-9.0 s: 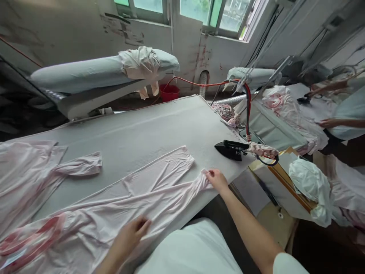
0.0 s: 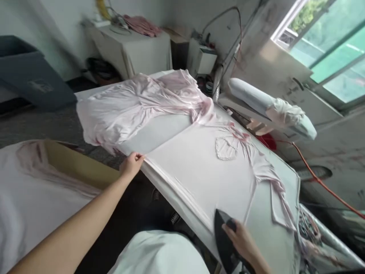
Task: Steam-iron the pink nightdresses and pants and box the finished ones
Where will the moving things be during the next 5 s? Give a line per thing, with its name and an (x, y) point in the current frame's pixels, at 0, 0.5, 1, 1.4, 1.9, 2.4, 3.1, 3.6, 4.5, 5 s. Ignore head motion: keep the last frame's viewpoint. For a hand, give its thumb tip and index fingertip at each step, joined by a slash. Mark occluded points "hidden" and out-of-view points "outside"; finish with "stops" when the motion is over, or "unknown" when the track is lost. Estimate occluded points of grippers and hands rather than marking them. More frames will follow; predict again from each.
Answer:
black steam iron: (228, 242) (248, 239) (265, 235) (286, 252) stops
pink nightdress with lace heart: (208, 171) (208, 164) (204, 164) (206, 166) (183, 189) (184, 174) (198, 175) (200, 180) (202, 180) (226, 197)
left hand: (145, 156)/(141, 158) (131, 165)/(131, 169) (160, 145)/(158, 146) (171, 140)/(166, 143) (143, 166)/(145, 166) (185, 142)/(181, 142) (227, 167)/(221, 172) unknown

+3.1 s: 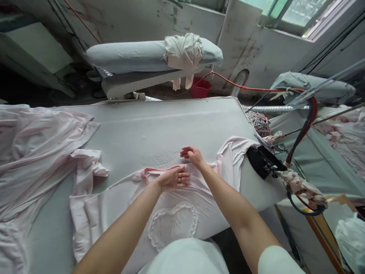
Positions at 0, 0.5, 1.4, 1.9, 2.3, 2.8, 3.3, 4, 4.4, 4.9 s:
black steam iron: (263, 161) (263, 161) (263, 161) (263, 161) (263, 161) (263, 161) (263, 161) (253, 179) (198, 175) (196, 169)
pink nightdress with lace heart: (171, 209) (179, 205) (181, 203) (210, 192) (195, 197) (185, 201) (183, 207) (189, 210) (175, 216) (168, 221)
right hand: (188, 151)/(183, 149) (232, 169)/(231, 163) (183, 180)/(184, 182) (189, 177)/(188, 181) (206, 203)/(214, 189) (208, 180)/(208, 169) (234, 158)/(234, 158) (251, 178)/(251, 179) (188, 169)/(193, 168) (183, 160)/(189, 164)

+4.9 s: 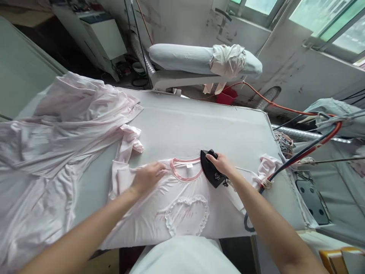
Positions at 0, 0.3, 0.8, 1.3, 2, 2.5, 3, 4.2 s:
black steam iron: (213, 168) (212, 169) (194, 162) (184, 162) (220, 134) (220, 134) (220, 134) (204, 162)
pink nightdress with lace heart: (182, 205) (182, 203) (179, 200) (176, 206) (182, 211) (156, 198) (173, 202) (180, 204)
left hand: (162, 165)/(161, 164) (170, 156)/(168, 158) (167, 154)/(163, 156) (126, 170)/(118, 175) (178, 180)/(179, 179) (181, 183)/(180, 185) (142, 190)/(129, 177) (168, 154)/(167, 145)
right hand: (207, 155)/(210, 161) (206, 155)/(209, 159) (182, 164)/(189, 165) (167, 151)/(179, 156) (185, 169)/(175, 171) unknown

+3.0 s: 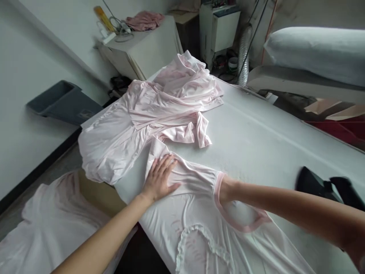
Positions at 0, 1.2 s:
black steam iron: (322, 190) (270, 219)
left hand: (181, 183)/(178, 162) (224, 166)/(228, 154)

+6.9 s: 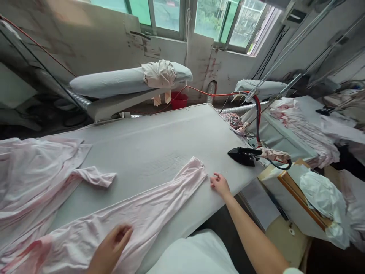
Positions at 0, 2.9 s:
second pink nightdress: (94, 236) (109, 234)
left hand: (135, 219)/(132, 218) (131, 175)/(131, 182)
right hand: (210, 178)/(212, 177) (195, 166)/(199, 167)

